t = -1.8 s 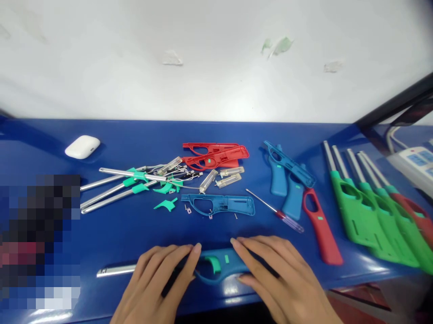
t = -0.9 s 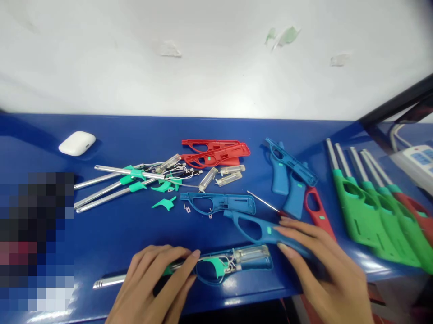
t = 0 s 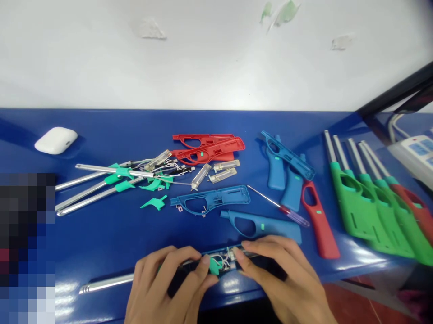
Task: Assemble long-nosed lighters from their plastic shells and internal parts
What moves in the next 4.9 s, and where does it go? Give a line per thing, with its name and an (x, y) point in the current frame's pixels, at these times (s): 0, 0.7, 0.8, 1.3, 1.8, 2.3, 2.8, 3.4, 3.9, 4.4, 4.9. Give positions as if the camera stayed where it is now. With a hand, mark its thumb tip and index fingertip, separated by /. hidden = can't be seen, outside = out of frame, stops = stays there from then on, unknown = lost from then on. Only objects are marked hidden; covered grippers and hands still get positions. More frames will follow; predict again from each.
blue lighter cover shell: (263, 227) (263, 227) (263, 227) (262, 225) (262, 225) (241, 268) (227, 268) (225, 269) (224, 269) (225, 267) (226, 264)
blue lighter body with metal nozzle and green trigger: (211, 264) (210, 265) (208, 266) (205, 266) (206, 266) (205, 270) stops
left hand: (197, 276)/(207, 262) (195, 286)/(208, 269) (190, 281)/(199, 261) (152, 284)/(188, 264) (154, 287)/(194, 259) (163, 276)/(185, 265) (165, 280)/(187, 258) (154, 277)/(188, 256) (158, 277)/(189, 257) (155, 280)/(188, 257) (154, 280)/(190, 258)
right hand: (255, 263)/(235, 254) (263, 266)/(244, 253) (270, 262)/(254, 244) (278, 239)/(263, 221) (277, 236)/(261, 220) (272, 283)/(250, 263) (261, 301)/(235, 267) (258, 288)/(228, 269) (257, 294)/(232, 266) (255, 275)/(231, 263) (257, 273)/(236, 251)

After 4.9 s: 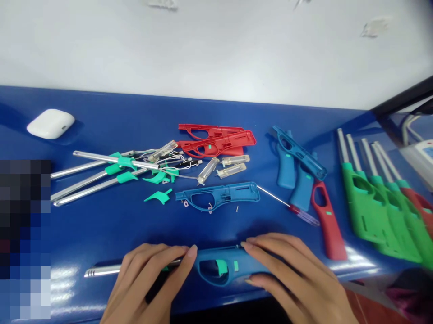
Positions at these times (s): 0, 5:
blue lighter cover shell: (235, 264) (231, 274)
blue lighter body with metal nozzle and green trigger: (208, 267) (195, 267)
right hand: (269, 274)/(245, 250) (248, 267)/(241, 254)

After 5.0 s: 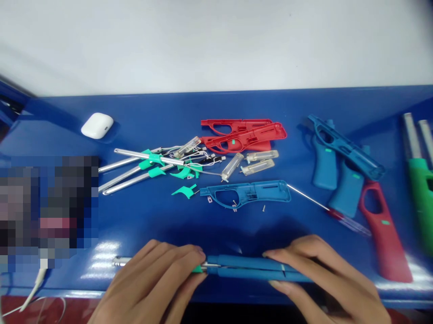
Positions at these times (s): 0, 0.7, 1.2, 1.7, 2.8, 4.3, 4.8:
blue lighter cover shell: (257, 274) (256, 267) (256, 269) (255, 275) (237, 267) (253, 270) (258, 275)
blue lighter body with metal nozzle and green trigger: (220, 261) (219, 276) (221, 276) (221, 263) (228, 261) (223, 255) (227, 259)
right hand: (276, 269)/(269, 255) (290, 273)/(270, 263) (285, 274)/(270, 258) (284, 270)/(271, 257) (242, 270)/(231, 258) (284, 268)/(275, 253) (276, 285)/(263, 256)

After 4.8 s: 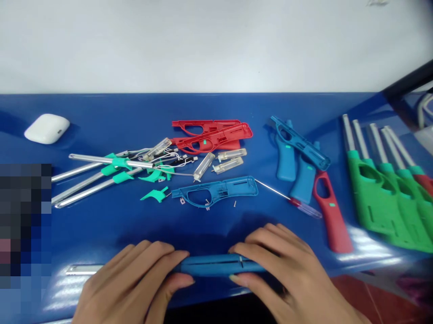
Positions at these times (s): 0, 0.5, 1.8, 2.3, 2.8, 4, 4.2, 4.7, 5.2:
blue lighter cover shell: (227, 270) (226, 266) (314, 240) (266, 233) (253, 243) stops
blue lighter body with metal nozzle and green trigger: (198, 260) (197, 259) (205, 253) stops
right hand: (242, 276)/(233, 251) (238, 265)/(228, 253) (305, 255)/(288, 220) (260, 246)/(260, 219) (257, 245)/(251, 227) (260, 242)/(250, 231) (260, 241)/(249, 231) (261, 241)/(248, 230) (263, 243)/(249, 230)

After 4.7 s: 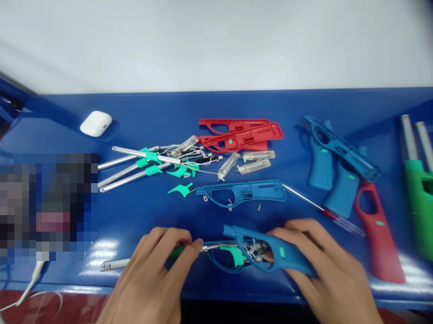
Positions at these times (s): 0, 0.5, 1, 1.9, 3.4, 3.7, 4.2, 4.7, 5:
blue lighter cover shell: (276, 252) (276, 252) (277, 251) (312, 245) (296, 247) (296, 247) (296, 248) (305, 246) (304, 245)
left hand: (160, 271)/(205, 245) (162, 268)/(197, 248) (164, 269)/(207, 242) (160, 275)/(204, 247) (228, 278)/(252, 264) (231, 273)/(250, 257) (229, 270)/(249, 255) (225, 270)/(253, 254) (225, 271)/(252, 254)
right hand: (286, 249)/(272, 236) (288, 251)/(273, 235) (287, 250)/(273, 236) (302, 243)/(298, 242) (297, 251)/(290, 243) (297, 250)/(288, 241) (296, 252)/(288, 241) (292, 245)/(293, 242) (297, 249)/(295, 239)

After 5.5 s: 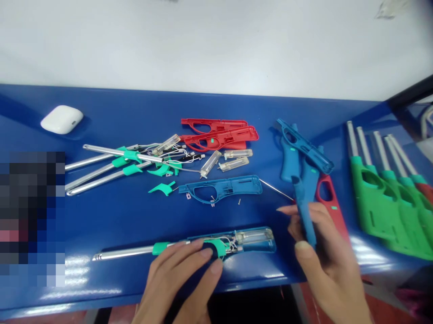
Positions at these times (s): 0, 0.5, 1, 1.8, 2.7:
blue lighter cover shell: (304, 214) (274, 241) (233, 254) (230, 248) (231, 245)
right hand: (292, 237)/(284, 215) (283, 251)/(276, 218) (244, 263)/(228, 235) (243, 255)/(228, 228) (247, 247)/(230, 229)

